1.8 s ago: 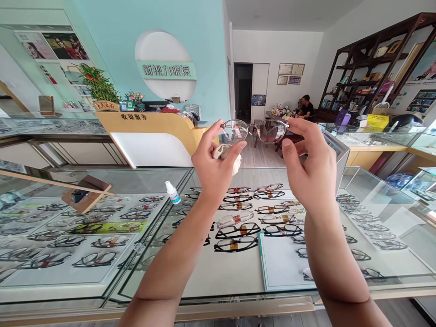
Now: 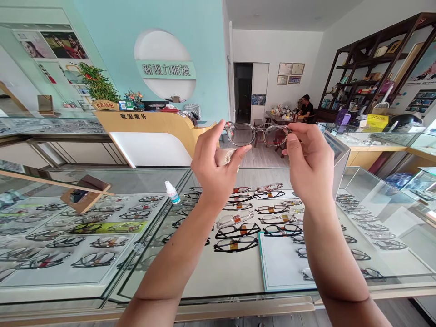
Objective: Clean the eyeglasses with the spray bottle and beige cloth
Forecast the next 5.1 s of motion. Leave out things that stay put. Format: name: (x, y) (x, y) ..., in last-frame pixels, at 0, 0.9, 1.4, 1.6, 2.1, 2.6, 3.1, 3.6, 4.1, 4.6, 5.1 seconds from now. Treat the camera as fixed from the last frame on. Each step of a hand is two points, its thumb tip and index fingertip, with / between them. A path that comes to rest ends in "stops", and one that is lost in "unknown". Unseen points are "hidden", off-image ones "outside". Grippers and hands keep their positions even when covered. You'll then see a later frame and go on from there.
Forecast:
thin metal-framed eyeglasses: (258, 134) (254, 133) (253, 134) (252, 134) (255, 137) (262, 147) (262, 154) (257, 141) (266, 151) hidden hidden
beige cleaning cloth: (224, 157) (225, 158) (229, 158) (231, 158) (233, 160) (229, 157) (234, 168) (246, 171) (250, 172) (261, 195) (264, 195)
left hand: (247, 147)/(225, 122) (243, 144)/(218, 118) (244, 144)/(222, 120) (243, 143)/(224, 121) (245, 143)/(233, 123) (258, 158)/(242, 129) (259, 161)/(246, 130) (264, 152)/(257, 154) (268, 155)/(260, 158) (271, 193)/(268, 192) (269, 199)/(267, 196)
right hand: (290, 135)/(285, 127) (292, 129)/(284, 128) (290, 128)/(280, 126) (288, 129)/(278, 126) (289, 132)/(274, 129) (271, 149)/(267, 150) (266, 153)/(264, 159) (261, 150)/(256, 151) (268, 158)/(275, 158) (303, 173)/(315, 184) (294, 175)/(305, 185)

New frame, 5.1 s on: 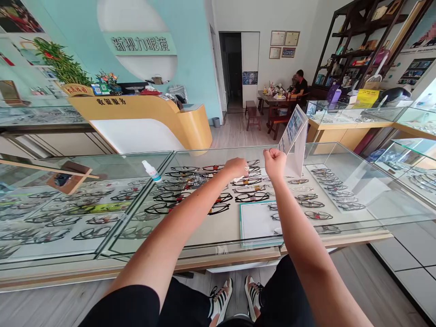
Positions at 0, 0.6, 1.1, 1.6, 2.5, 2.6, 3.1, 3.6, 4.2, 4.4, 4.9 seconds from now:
black-framed eyeglasses with yellow tag: hidden hidden hidden (223, 158) (221, 161) (222, 161) (218, 162) (221, 162) (227, 166) (228, 165) (214, 155)
beige cleaning cloth: (242, 173) (238, 170) (238, 169) (211, 178) (214, 182) (214, 182) (212, 180) (210, 180) (217, 185) (218, 185) (210, 178)
left hand: (246, 176)/(245, 174) (244, 169)/(243, 166) (246, 169)/(245, 167) (222, 163)/(220, 165) (218, 167)/(219, 169) (220, 168)/(220, 168) (218, 167)/(221, 168) (217, 166)/(219, 168) (224, 172)/(225, 173) (225, 173)/(226, 173) (214, 162)/(216, 163)
right hand: (266, 152)/(274, 160) (260, 153)/(268, 162) (262, 151)/(268, 162) (250, 162)/(253, 159) (216, 174)/(224, 179) (215, 174)/(225, 179) (217, 170)/(222, 177) (245, 153)/(246, 151) (225, 168)/(233, 154) (230, 169)/(237, 147) (237, 166)/(235, 157)

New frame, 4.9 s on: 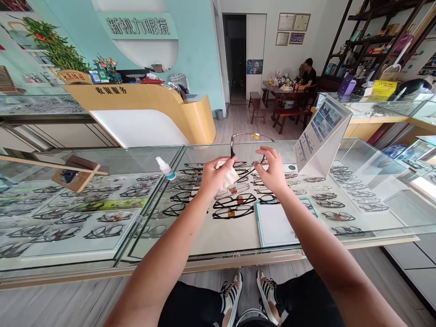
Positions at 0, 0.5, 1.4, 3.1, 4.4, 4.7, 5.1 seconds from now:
black-framed eyeglasses with yellow tag: (235, 151) (227, 145) (250, 157) (258, 156) (242, 167) (240, 167) (253, 159)
beige cleaning cloth: (228, 175) (224, 173) (238, 182) (194, 180) stops
small white spray bottle: (166, 168) (166, 168) (166, 168) (164, 167) (224, 168) (226, 167) (228, 167)
left hand: (236, 159)/(236, 159) (230, 154)/(229, 154) (246, 167)/(250, 164) (181, 162)/(171, 158) (227, 154)/(231, 167) unknown
right hand: (257, 162)/(254, 153) (253, 163)/(253, 157) (244, 168)/(244, 168) (254, 162)/(248, 162) (241, 172)/(234, 179) (241, 171)/(233, 178) (251, 159)/(241, 164)

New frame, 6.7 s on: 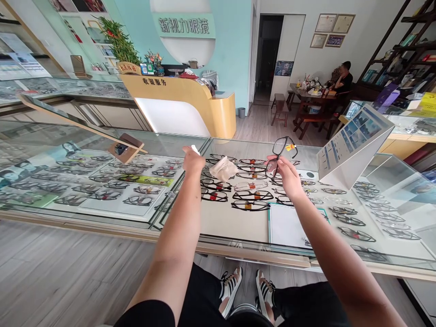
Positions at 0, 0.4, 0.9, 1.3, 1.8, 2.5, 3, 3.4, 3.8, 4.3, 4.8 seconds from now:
black-framed eyeglasses with yellow tag: (278, 157) (276, 158) (276, 158) (275, 158) (264, 162) (261, 165) stops
beige cleaning cloth: (223, 169) (223, 169) (223, 169) (224, 157) (253, 158) (268, 151) (269, 149) (272, 156) stops
left hand: (204, 160)/(191, 148) (214, 161)/(215, 156) (215, 165)/(215, 162) (214, 142)/(216, 146) (240, 142)/(231, 149) (260, 154)/(249, 160) (262, 157)/(254, 159) (263, 160)/(258, 161) (264, 165)/(259, 164) (266, 165)/(256, 164) (263, 159)/(256, 161)
right hand: (277, 159)/(267, 162) (275, 158)/(265, 163) (275, 159)/(265, 164) (274, 159)/(264, 163) (264, 166)/(254, 173) (258, 169)/(253, 177) (257, 171)/(253, 178) (261, 172)/(254, 180) (263, 173)/(256, 180) (262, 176)/(254, 184) (259, 171)/(254, 186)

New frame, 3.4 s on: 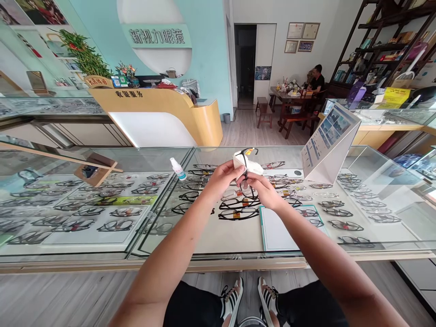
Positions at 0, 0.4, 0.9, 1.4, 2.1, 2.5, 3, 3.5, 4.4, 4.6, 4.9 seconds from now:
beige cleaning cloth: (246, 165) (243, 165) (241, 166) (238, 167) (241, 167) (240, 168) (242, 166) (239, 166) (234, 165) stops
left hand: (246, 167)/(243, 167) (248, 172)/(244, 170) (250, 171)/(241, 171) (246, 166)/(240, 168) (235, 157)/(235, 168) (240, 169)/(241, 168) (249, 174)/(244, 164) (249, 172)/(242, 166) (243, 164)/(236, 167) (236, 161)/(234, 166) (231, 157)/(234, 167)
right hand: (246, 179)/(240, 188) (249, 180)/(242, 188) (248, 183)/(241, 192) (243, 178)/(241, 195) (244, 174)/(240, 192) (248, 170)/(244, 190) (249, 170)/(245, 189) (247, 173)/(242, 191) (240, 181)/(235, 191) (239, 182)/(236, 193) (242, 179)/(235, 191)

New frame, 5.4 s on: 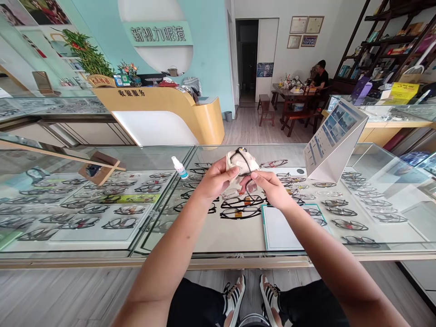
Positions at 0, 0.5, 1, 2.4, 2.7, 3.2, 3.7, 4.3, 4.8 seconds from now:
black-framed eyeglasses with yellow tag: (249, 172) (247, 173) (245, 173) (244, 174) (250, 172) (260, 161) (256, 163) stops
beige cleaning cloth: (240, 167) (239, 167) (238, 169) (236, 168) (240, 168) (247, 186) (250, 186) (247, 185) (248, 183)
left hand: (242, 168)/(248, 163) (248, 167)/(246, 168) (235, 156)/(241, 167) (243, 161)/(239, 168) (231, 153)/(240, 162) (244, 162)/(248, 175) (253, 170)/(253, 182) (257, 172)/(258, 182) (265, 184)/(258, 181)
right hand: (250, 173)/(243, 189) (247, 178)/(239, 195) (246, 177)/(241, 194) (245, 175)/(240, 194) (249, 172)/(241, 190) (266, 159)/(250, 167) (260, 163)/(244, 171) (256, 167)/(240, 175) (258, 164)/(247, 180)

